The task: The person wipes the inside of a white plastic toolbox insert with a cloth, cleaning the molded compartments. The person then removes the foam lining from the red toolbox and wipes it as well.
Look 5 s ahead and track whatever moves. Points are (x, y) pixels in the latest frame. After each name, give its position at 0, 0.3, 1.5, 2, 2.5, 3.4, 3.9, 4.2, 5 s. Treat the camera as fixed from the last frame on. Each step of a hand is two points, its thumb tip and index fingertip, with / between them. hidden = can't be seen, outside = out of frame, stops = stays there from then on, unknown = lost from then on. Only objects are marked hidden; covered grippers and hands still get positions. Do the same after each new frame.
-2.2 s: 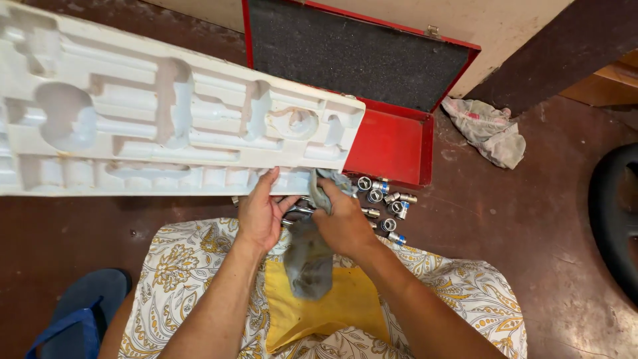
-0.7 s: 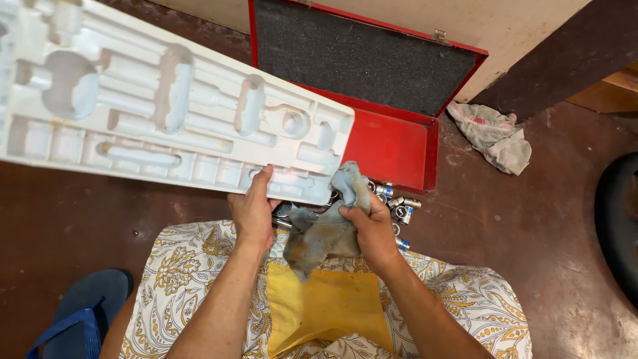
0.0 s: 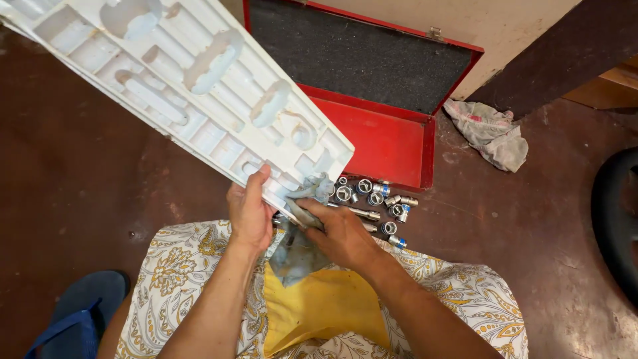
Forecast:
white molded plastic toolbox insert: (204, 88) (223, 91) (164, 119) (168, 106) (175, 102) (184, 93) (169, 108) (167, 117) (180, 130)
stained blue-gray cloth: (301, 234) (303, 235) (318, 229) (324, 226) (330, 220) (326, 215) (333, 220) (332, 237) (317, 247)
left hand: (264, 171)/(265, 160) (277, 169)/(279, 159) (268, 171)/(259, 153) (271, 178)/(264, 156) (273, 178)/(270, 159) (292, 184)/(289, 163) (280, 188)/(275, 168) (272, 190)/(267, 167) (267, 181)/(287, 164)
right hand: (308, 233)/(299, 199) (314, 232)/(314, 203) (347, 203)/(348, 181) (354, 199)/(347, 187) (363, 191)/(355, 177) (334, 197)/(346, 160) (367, 208)/(388, 175) (372, 210)/(372, 192) (381, 208)/(383, 178)

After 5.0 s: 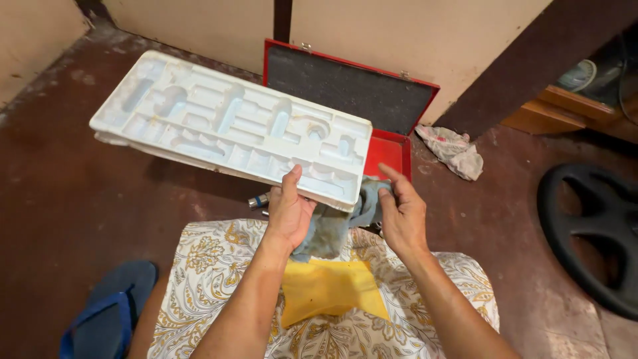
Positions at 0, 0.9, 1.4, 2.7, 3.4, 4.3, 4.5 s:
white molded plastic toolbox insert: (231, 132) (170, 148) (196, 140) (190, 131) (200, 126) (206, 124) (209, 126)
stained blue-gray cloth: (334, 224) (324, 214) (320, 225) (391, 215) (349, 204) (348, 210) (345, 214)
left hand: (297, 170)/(308, 161) (265, 172)/(266, 164) (280, 174)/(281, 169) (283, 171)/(284, 167) (306, 182)/(295, 164) (314, 189)/(299, 171) (317, 190)/(303, 175)
right hand: (383, 190)/(383, 167) (333, 189)/(324, 162) (315, 194)/(311, 170) (412, 159)/(426, 146) (345, 171)/(362, 168) (348, 179)/(357, 182) (352, 176)/(353, 177)

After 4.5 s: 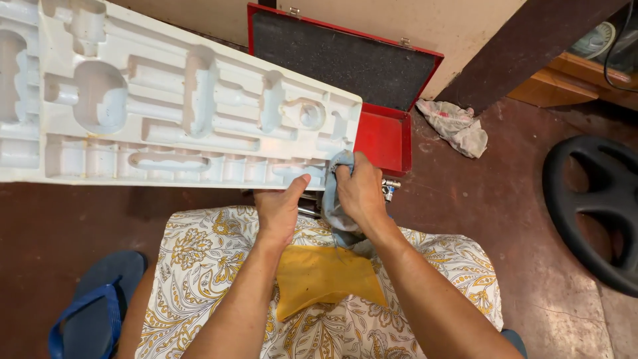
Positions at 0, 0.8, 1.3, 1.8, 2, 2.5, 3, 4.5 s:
white molded plastic toolbox insert: (187, 110) (203, 104) (213, 101) (214, 101) (221, 101) (204, 97) (226, 102) (229, 94)
stained blue-gray cloth: (337, 201) (332, 208) (329, 210) (327, 211) (328, 211) (346, 206) (330, 211) (334, 210)
left hand: (307, 178)/(292, 161) (306, 180)/(292, 161) (306, 179)/(292, 162) (306, 180)/(293, 163) (311, 182)/(301, 167) (304, 174)/(293, 164) (313, 181)/(303, 165) (291, 167)/(285, 160)
right hand: (344, 162)/(345, 163) (331, 180)/(337, 174) (330, 186)/(332, 175) (334, 187)/(337, 180) (340, 184)/(338, 182) (371, 184)/(360, 184) (336, 186)/(343, 178) (347, 193)/(346, 187)

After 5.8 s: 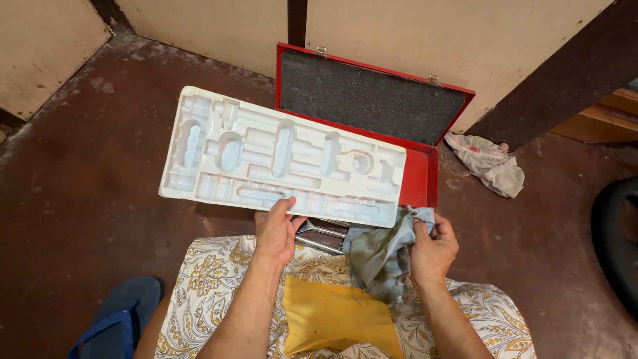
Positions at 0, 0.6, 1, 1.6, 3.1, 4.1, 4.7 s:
white molded plastic toolbox insert: (281, 160) (278, 157) (297, 157) (360, 177) (393, 160) (380, 170) (358, 176)
stained blue-gray cloth: (384, 251) (388, 245) (368, 225) (420, 220) (358, 242) (394, 244) (408, 241)
left hand: (291, 200)/(292, 201) (291, 197)/(290, 195) (309, 203)/(301, 187) (275, 199)/(280, 189) (312, 205)/(325, 204) (302, 201)/(312, 203) (274, 193)/(279, 193)
right hand: (417, 219)/(421, 214) (431, 213)/(436, 208) (354, 240)/(364, 217) (425, 225)/(418, 213) (360, 240)/(364, 221) (439, 201)/(437, 193) (477, 207)/(475, 202)

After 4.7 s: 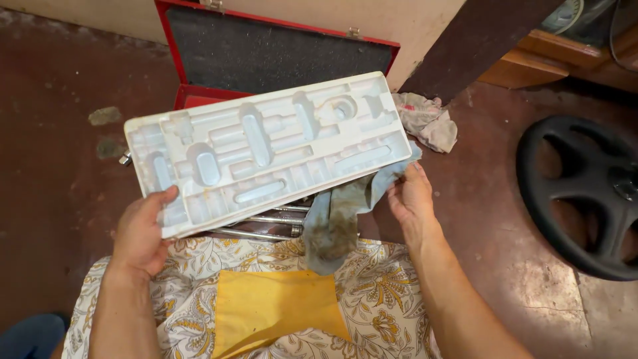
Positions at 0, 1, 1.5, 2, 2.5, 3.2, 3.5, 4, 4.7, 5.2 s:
white molded plastic toolbox insert: (274, 152) (118, 147) (160, 148) (157, 145) (148, 148) (120, 138) (179, 136) (148, 143) (184, 140) (194, 132)
stained blue-gray cloth: (344, 209) (312, 217) (308, 222) (300, 232) (298, 228) (301, 212) (316, 216) (296, 216) (319, 206) (319, 219)
left hand: (170, 190)/(182, 188) (187, 193)/(165, 175) (202, 196)/(190, 179) (206, 194)/(186, 175) (205, 196)/(187, 179) (251, 203)/(235, 183) (259, 210)/(250, 194) (246, 203)/(235, 187) (260, 213)/(255, 197) (260, 214)/(254, 200)
right hand: (406, 163)/(403, 159) (328, 208)/(325, 190) (316, 209)/(311, 184) (291, 233)/(285, 214) (297, 230)/(291, 215) (284, 217)/(278, 208) (322, 166)/(317, 159) (288, 221)/(283, 209) (332, 158)/(328, 142) (325, 180)/(322, 158)

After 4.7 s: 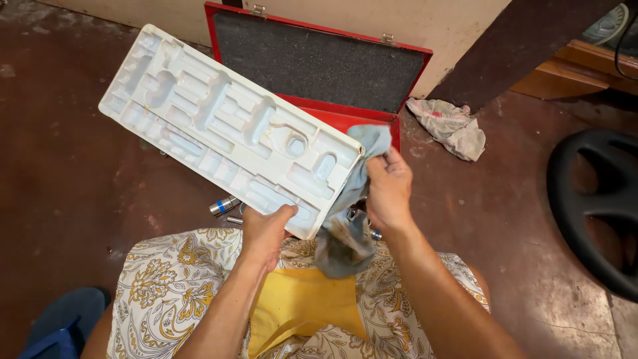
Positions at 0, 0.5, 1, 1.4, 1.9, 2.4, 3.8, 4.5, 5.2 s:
white molded plastic toolbox insert: (229, 132) (238, 125) (212, 109) (214, 107) (229, 101) (260, 103) (285, 123) (311, 133) (328, 160)
stained blue-gray cloth: (351, 204) (349, 217) (349, 213) (339, 212) (349, 212) (342, 232) (341, 225) (349, 215) (369, 217)
left hand: (294, 206)/(288, 191) (292, 208)/(287, 194) (274, 199)/(267, 183) (269, 201)/(265, 188) (270, 204)/(256, 186) (260, 197)/(257, 177) (255, 207)/(259, 186) (263, 209)/(267, 189) (267, 222)/(271, 200)
right hand: (367, 159)/(365, 143) (358, 180)/(357, 158) (379, 184)/(372, 171) (362, 184)/(356, 171) (369, 187)/(359, 167) (344, 193)/(335, 177) (338, 198)/(327, 187) (353, 174)/(346, 157) (391, 161)/(371, 153)

